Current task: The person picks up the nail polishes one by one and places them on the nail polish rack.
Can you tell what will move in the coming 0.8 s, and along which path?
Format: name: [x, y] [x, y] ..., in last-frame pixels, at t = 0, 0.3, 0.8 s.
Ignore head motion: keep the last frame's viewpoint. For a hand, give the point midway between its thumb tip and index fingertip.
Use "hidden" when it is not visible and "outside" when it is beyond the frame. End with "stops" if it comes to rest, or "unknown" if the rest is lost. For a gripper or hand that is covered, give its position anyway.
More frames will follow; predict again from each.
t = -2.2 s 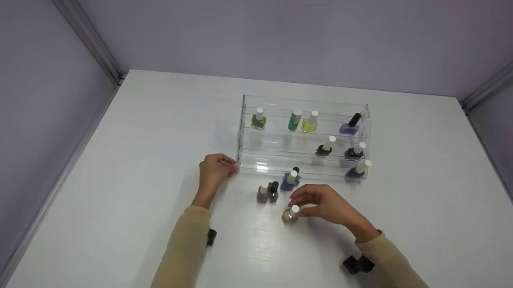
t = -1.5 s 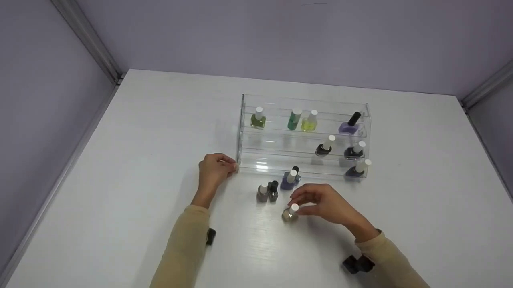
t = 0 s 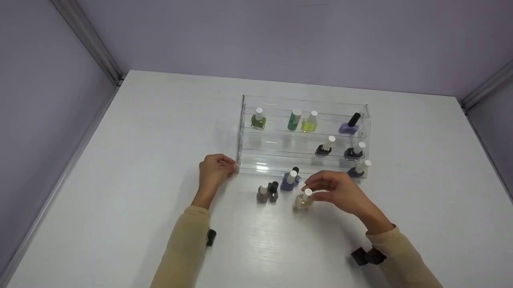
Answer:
pale cream nail polish bottle with white cap: [304, 199] [310, 193] [320, 184]
right hand: [307, 190] [314, 184] [324, 175]

